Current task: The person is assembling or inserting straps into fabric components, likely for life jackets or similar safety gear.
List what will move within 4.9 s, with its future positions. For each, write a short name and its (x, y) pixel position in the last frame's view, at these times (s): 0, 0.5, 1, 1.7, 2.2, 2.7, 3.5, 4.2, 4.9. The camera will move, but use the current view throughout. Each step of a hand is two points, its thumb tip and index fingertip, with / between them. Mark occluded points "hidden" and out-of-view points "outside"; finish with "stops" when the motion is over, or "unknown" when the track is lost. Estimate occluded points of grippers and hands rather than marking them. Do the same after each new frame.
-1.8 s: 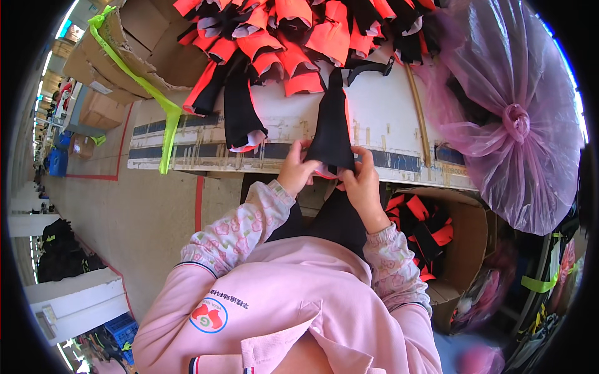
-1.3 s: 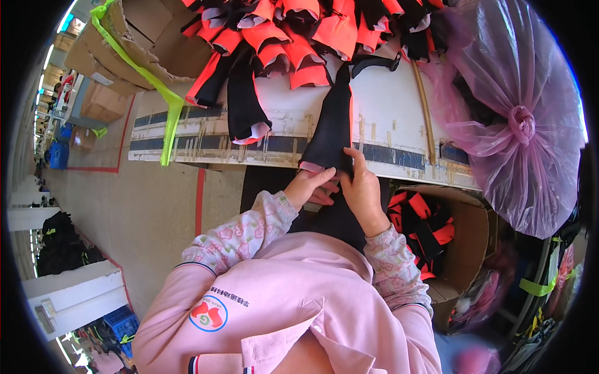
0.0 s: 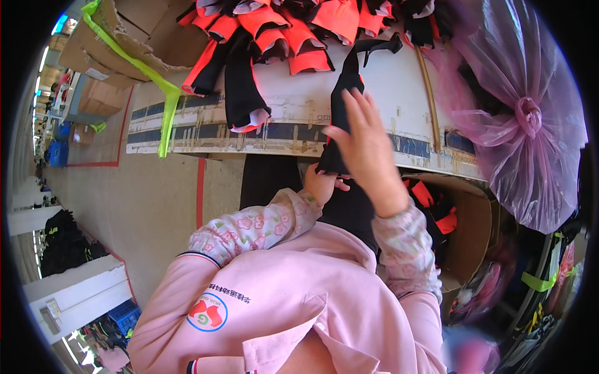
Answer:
black and orange fabric pouch with strap: (341, 120) (353, 127) (355, 131) (357, 131) (359, 131) (360, 133) (357, 135) (360, 129) (360, 126)
wooden stick: (430, 98) (430, 98) (430, 93) (403, 142) (382, 223) (366, 197) (377, 197) (376, 208) (371, 186)
left hand: (336, 169)/(344, 167) (345, 166)/(352, 166) (348, 166)/(357, 169) (351, 164)/(357, 166) (354, 165)/(362, 168) (358, 179)/(363, 182) (358, 175)/(362, 177) (360, 169)/(369, 174) (360, 167)/(368, 171)

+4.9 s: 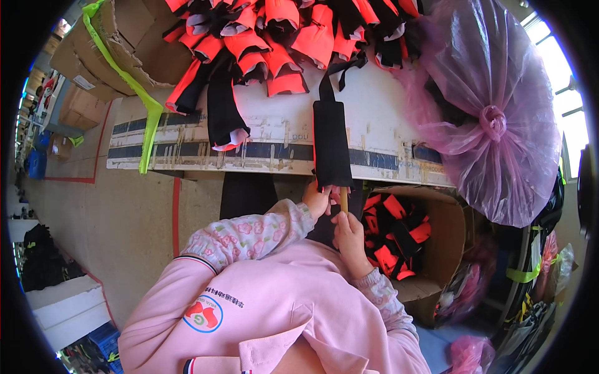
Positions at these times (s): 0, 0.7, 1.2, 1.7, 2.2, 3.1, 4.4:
black and orange fabric pouch with strap: (331, 143) (324, 143) (315, 125) (316, 129) (316, 130) (334, 133) (324, 147)
wooden stick: (343, 198) (343, 225) (396, 119) (394, 99) stops
gray foam pad: hidden hidden hidden hidden (384, 166) (328, 183) hidden
left hand: (333, 182)/(340, 185) (328, 182)/(331, 189) (318, 159)/(324, 169) (316, 169)/(324, 179) (325, 156)/(335, 165) (341, 174)/(345, 172) (321, 192)/(328, 195)
right hand: (343, 214)/(336, 224) (361, 270)/(362, 274) (416, 167)/(422, 166) (428, 97)/(432, 84) (431, 213)/(443, 201) (345, 197)/(346, 171) (319, 200)/(317, 192)

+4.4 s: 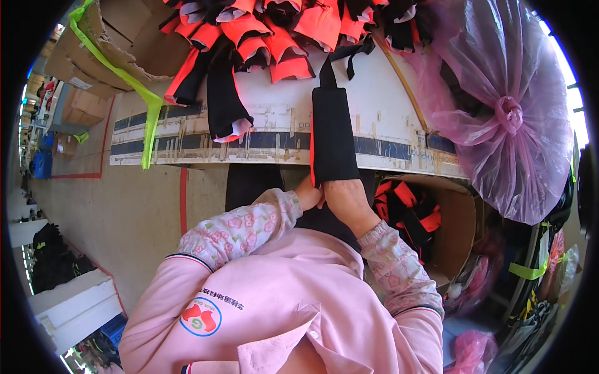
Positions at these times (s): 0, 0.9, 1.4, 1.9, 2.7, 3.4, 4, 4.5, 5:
black and orange fabric pouch with strap: (332, 135) (326, 126) (321, 124) (321, 124) (313, 136) (367, 153) (346, 170) (481, 254) (421, 243)
left hand: (329, 182)/(337, 184) (323, 163)/(329, 175) (319, 170)/(323, 178) (311, 157)/(320, 168) (318, 174)/(318, 175) (332, 151)/(348, 161) (345, 135)/(352, 130) (310, 110)/(314, 107) (311, 30)/(311, 22)
right hand: (327, 190)/(326, 182) (349, 177)/(341, 158) (323, 180)/(315, 160) (320, 181)/(317, 163) (295, 109)/(310, 82) (389, 187)/(392, 176) (368, 208)/(368, 196) (503, 264)/(502, 253) (438, 223)/(442, 212)

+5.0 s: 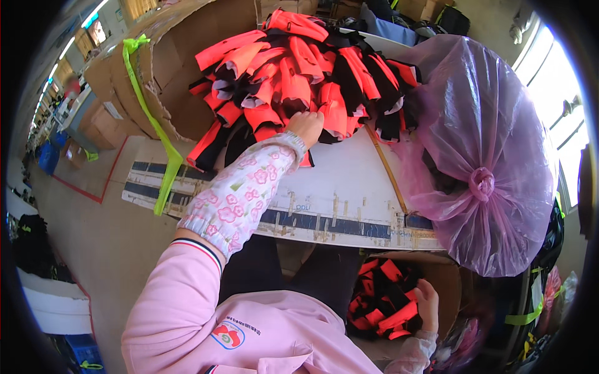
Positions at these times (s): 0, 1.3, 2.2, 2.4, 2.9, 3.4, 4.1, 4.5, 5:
black and orange fabric pouch with strap: (332, 109) (320, 214) (322, 214) (322, 216) (323, 215) (325, 215) stops
left hand: (317, 124)/(318, 117) (301, 244)/(310, 243) (298, 235)/(312, 240) (304, 244)/(312, 244) (320, 247)/(325, 246) (318, 245)/(326, 246) (322, 248)/(327, 245) (320, 249)/(325, 246) (322, 244)/(331, 245)
right hand: (418, 292)/(422, 282) (328, 252)/(331, 227) (337, 250)/(330, 221) (337, 253)/(332, 222) (337, 254)/(332, 222) (340, 253)/(335, 221) (325, 231)/(341, 202) (311, 226)/(325, 200) (336, 208)/(341, 193)

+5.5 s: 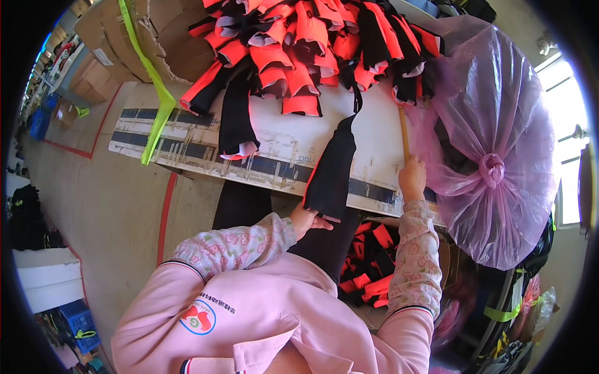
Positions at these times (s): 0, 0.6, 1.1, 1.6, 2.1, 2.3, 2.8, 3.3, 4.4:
black and orange fabric pouch with strap: (332, 173) (335, 175) (335, 175) (332, 173) (328, 173) (330, 170) (331, 170) (333, 170) (329, 155)
wooden stick: (404, 136) (381, 212) (345, 253) (332, 226) (325, 230) (340, 244) (331, 219) (341, 232) (397, 205)
left hand: (324, 202)/(332, 204) (325, 203)/(334, 203) (326, 206)/(335, 209) (329, 208)/(332, 216) (327, 211)/(332, 213) (327, 205)/(335, 207) (324, 207)/(331, 210) (326, 206)/(333, 211) (325, 186)/(331, 196)
right hand: (409, 167)/(413, 163) (391, 269)/(385, 273) (358, 296)/(355, 305) (335, 242)/(331, 254) (336, 250)/(328, 261) (345, 282)/(336, 292) (324, 226)/(317, 235) (329, 258)/(319, 266) (386, 255)/(389, 254)

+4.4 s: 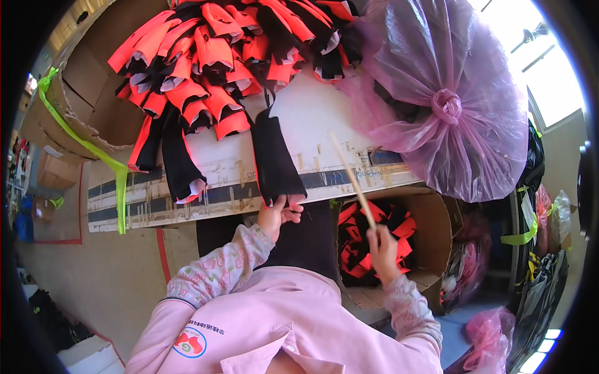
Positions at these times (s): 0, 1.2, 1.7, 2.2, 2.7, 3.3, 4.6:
black and orange fabric pouch with strap: (275, 161) (283, 164) (283, 164) (283, 165) (283, 165) (287, 169) (295, 181)
wooden stick: (355, 183) (350, 131) stops
gray foam pad: hidden hidden hidden (356, 102) (318, 260) (294, 217) hidden
left hand: (282, 192)/(293, 199) (289, 200)/(298, 201) (289, 200)/(298, 202) (289, 202)/(299, 202) (293, 197)/(300, 197) (295, 206)/(303, 200) (293, 216)/(294, 207)
right hand: (371, 233)/(374, 231) (417, 133)/(418, 134) (413, 123)/(416, 126) (373, 110)/(378, 103) (338, 257)/(328, 251) (323, 216)/(325, 204) (291, 230)/(288, 225)

